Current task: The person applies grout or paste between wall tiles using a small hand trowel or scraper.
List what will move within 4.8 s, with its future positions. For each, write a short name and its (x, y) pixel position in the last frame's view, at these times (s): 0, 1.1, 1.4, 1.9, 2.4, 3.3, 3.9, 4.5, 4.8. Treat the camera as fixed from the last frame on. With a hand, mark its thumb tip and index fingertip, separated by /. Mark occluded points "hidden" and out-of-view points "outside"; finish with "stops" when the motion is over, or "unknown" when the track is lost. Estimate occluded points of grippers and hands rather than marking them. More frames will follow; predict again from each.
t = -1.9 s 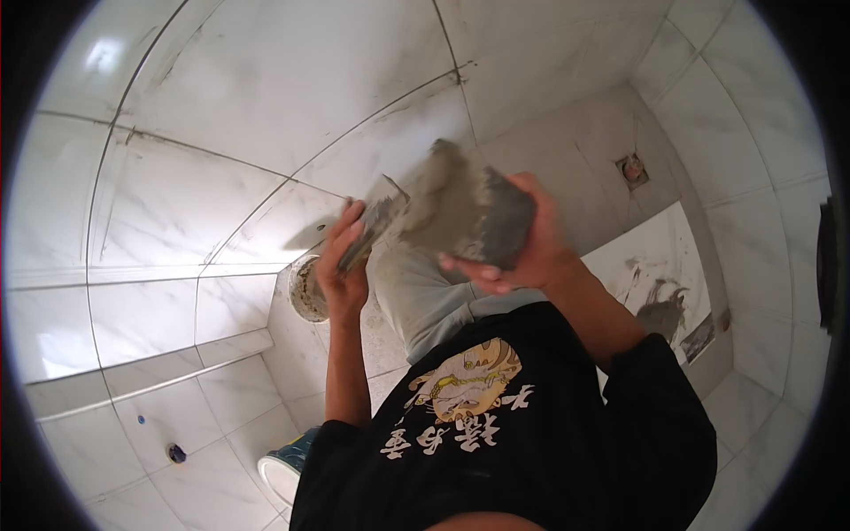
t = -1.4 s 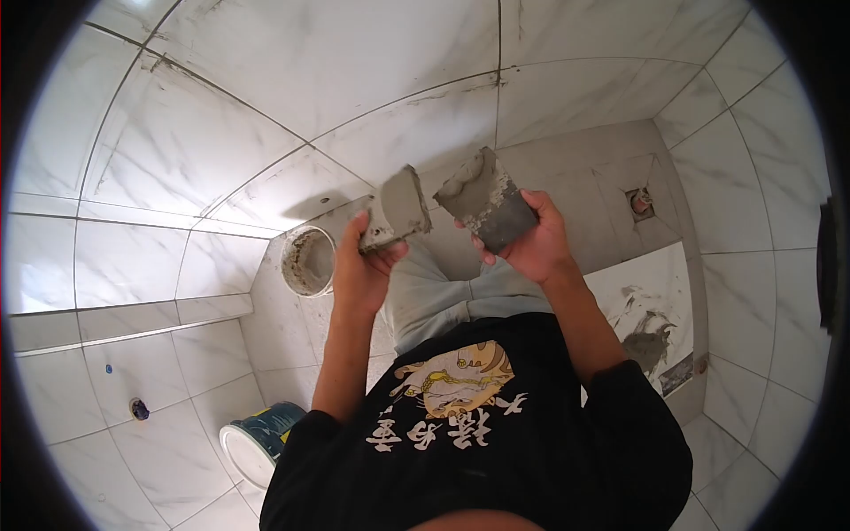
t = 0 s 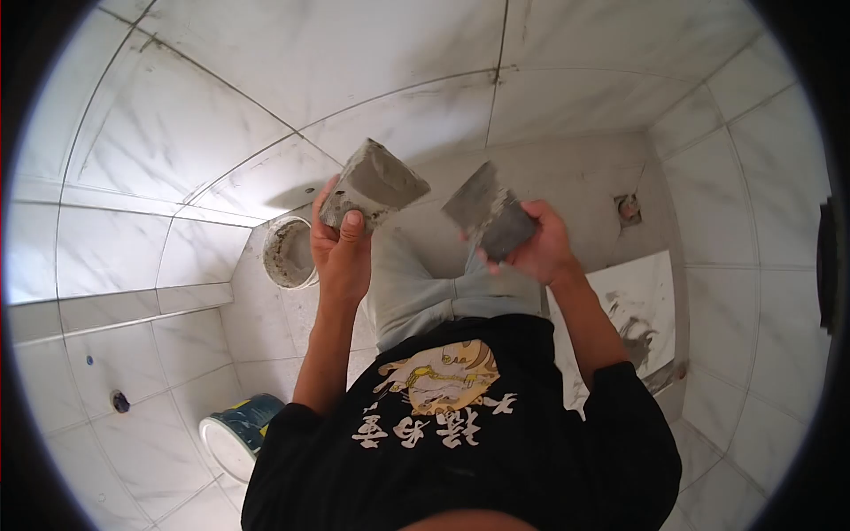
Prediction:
grout-covered scraper: (369, 186) (389, 218) stops
dark grey rubber scraper: (489, 212) (494, 153) (484, 150) (481, 142) (471, 139) (490, 149) (500, 117) (494, 129) (478, 104)
left hand: (354, 209)/(356, 187) (383, 227)/(378, 218) stops
right hand: (519, 204)/(473, 196) (505, 153)/(498, 151) (490, 147)/(487, 146) (484, 141)/(480, 139) (467, 137)/(476, 138) (507, 145)/(498, 143) (519, 112)/(504, 105) (486, 127)/(502, 127) (458, 111)/(475, 110)

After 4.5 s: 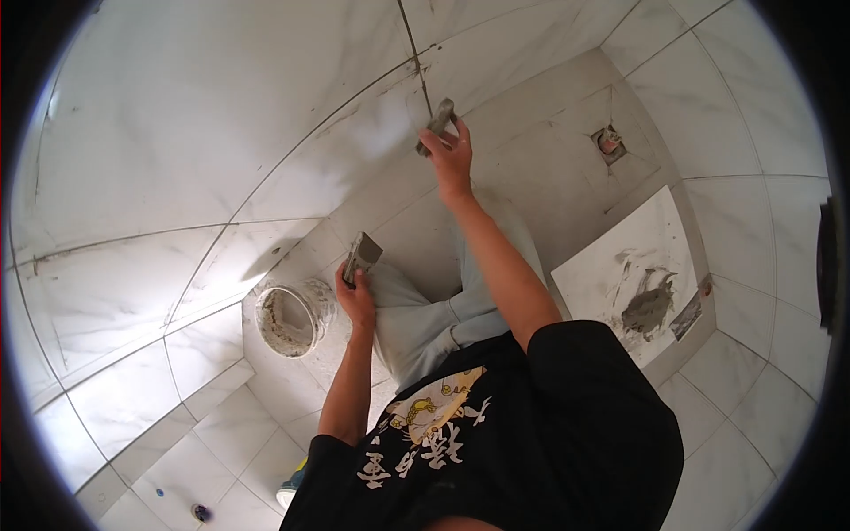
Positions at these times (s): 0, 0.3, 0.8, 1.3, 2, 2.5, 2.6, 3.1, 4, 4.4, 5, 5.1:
grout-covered scraper: (360, 256) (361, 256) (360, 254) (358, 256) (360, 256) (359, 258) (357, 257) (353, 267) (342, 335) (307, 356) (250, 390) (267, 398)
dark grey rubber scraper: (436, 126) (406, 104) (444, 142) (436, 127) (455, 116) (434, 127) (438, 121) (440, 59) (373, 199) (323, 350) (288, 395) (311, 400)
left hand: (359, 269)/(349, 260) (359, 268)/(348, 260) (359, 267)/(349, 259) (357, 268)/(347, 259) (358, 269)/(347, 261) (357, 270)/(347, 261) (357, 270)/(346, 261) (351, 277)/(340, 268) (329, 352)/(332, 341) (297, 368)/(298, 348) (258, 403)/(243, 410) (273, 408)/(264, 421)
right hand: (425, 130)/(445, 118) (385, 123)/(406, 110) (457, 129)/(442, 133) (451, 115)/(436, 118) (470, 104)/(452, 104) (440, 116)/(430, 116) (452, 107)/(434, 110) (467, 41)/(436, 43) (390, 210)/(367, 176) (357, 358)/(310, 349) (287, 365)/(262, 388) (307, 369)/(280, 395)

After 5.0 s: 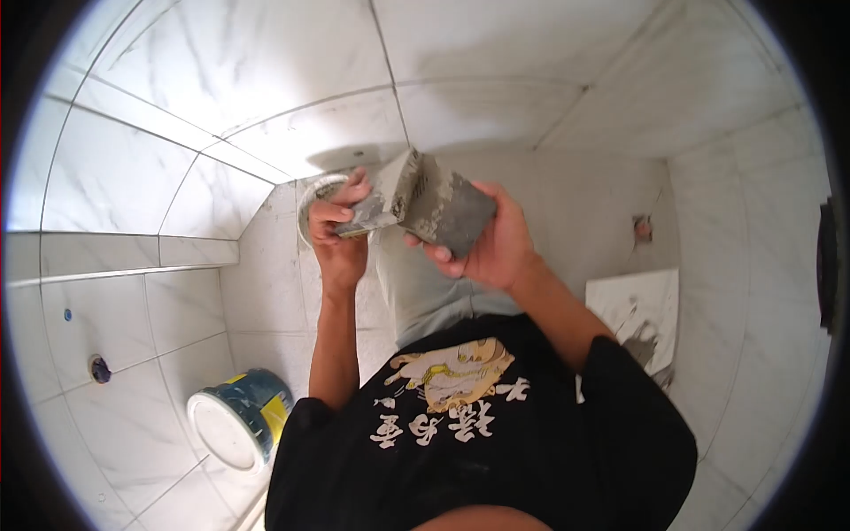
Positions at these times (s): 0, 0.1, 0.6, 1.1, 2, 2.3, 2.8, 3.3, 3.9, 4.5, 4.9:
grout-covered scraper: (379, 196) (390, 215) (350, 242) (306, 245) (311, 239) (305, 245) (319, 271) (362, 264) stops
dark grey rubber scraper: (448, 210) (467, 227) (473, 195) (410, 169) (400, 151) (405, 168) (407, 157) (388, 141) (397, 164) (395, 127) (391, 122)
left hand: (366, 218)/(345, 215) (379, 234)/(363, 239) (349, 256)/(343, 248) (293, 248)/(295, 248) (297, 238)/(296, 245) (290, 245)/(291, 251) (312, 280)/(321, 266) (347, 270)/(354, 260) stops
right hand: (481, 179)/(422, 190) (494, 192)/(435, 207) (502, 187)/(459, 188) (408, 169)/(412, 159) (390, 150)/(403, 151) (413, 163)/(404, 163) (420, 154)/(408, 148) (404, 135)/(390, 136) (405, 159)/(399, 157) (409, 125)/(397, 121) (371, 123)/(400, 124)

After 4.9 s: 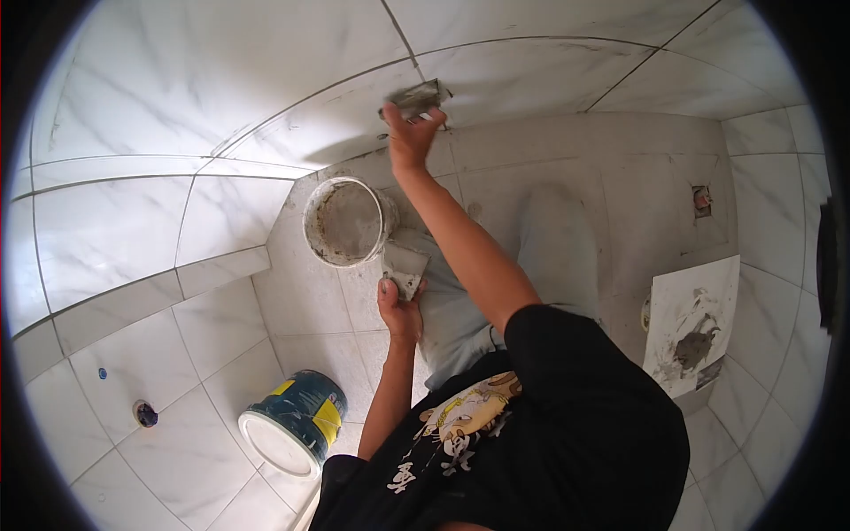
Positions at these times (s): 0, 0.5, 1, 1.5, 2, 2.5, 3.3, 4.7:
grout-covered scraper: (404, 269) (405, 268) (404, 269) (408, 266) (400, 252) (416, 254) stops
dark grey rubber scraper: (414, 102) (419, 104) (383, 89) (407, 92) (458, 240) (461, 156) (449, 147) (451, 133)
left hand: (386, 281)/(394, 268) (387, 281)/(396, 268) (388, 280)/(396, 267) (389, 279)/(396, 270) (380, 256)/(388, 246) (393, 264)/(402, 253) (401, 256)/(411, 247) (395, 258)/(404, 247)
right hand: (389, 107)/(425, 102) (438, 94)/(426, 95) (354, 104)/(403, 90) (429, 82)/(414, 83) (483, 257)/(440, 220) (475, 147)/(456, 150) (463, 143)/(445, 142) (465, 124)/(448, 120)

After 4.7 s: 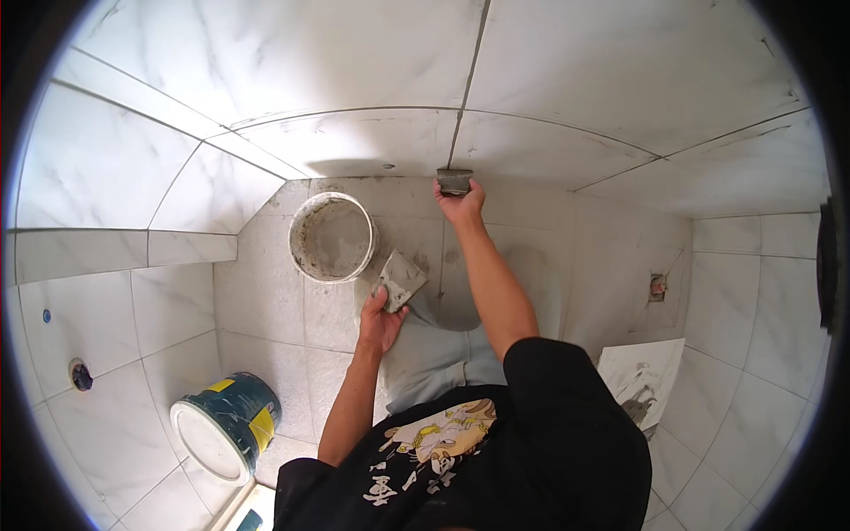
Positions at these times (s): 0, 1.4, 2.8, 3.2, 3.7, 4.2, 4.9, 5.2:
grout-covered scraper: (400, 280) (570, 300) (512, 260) stops
dark grey rubber scraper: (454, 182) (614, 357) (714, 206) (728, 204) (728, 211) (715, 214) (724, 215) (738, 206)
left hand: (380, 286)/(389, 278) (551, 330)/(555, 293) (508, 271)/(506, 253) stops
right hand: (470, 177)/(455, 170) (657, 352)/(615, 340) (706, 208)/(723, 210) (730, 206)/(725, 204) (745, 209)/(730, 202) (728, 214)/(713, 205) (735, 215)/(722, 212) (752, 208)/(740, 202)

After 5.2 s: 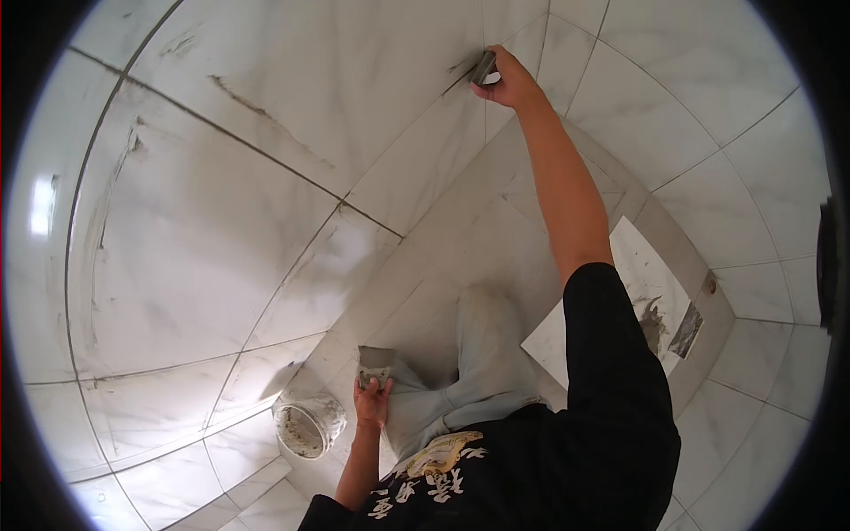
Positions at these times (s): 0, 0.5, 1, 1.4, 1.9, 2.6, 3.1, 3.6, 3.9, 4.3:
dark grey rubber scraper: (483, 68) (481, 67) (448, 106) (446, 96) (458, 102) (433, 116) (416, 145) (416, 158) (399, 176) (406, 153)
right hand: (492, 47)/(483, 61) (492, 48)/(483, 61) (447, 94)/(447, 109) (455, 74)/(445, 90) (452, 91)/(453, 98) (438, 89)/(433, 104) (410, 134)/(411, 140) (402, 183)/(429, 142) (396, 194)/(413, 159) (398, 139)/(399, 147)

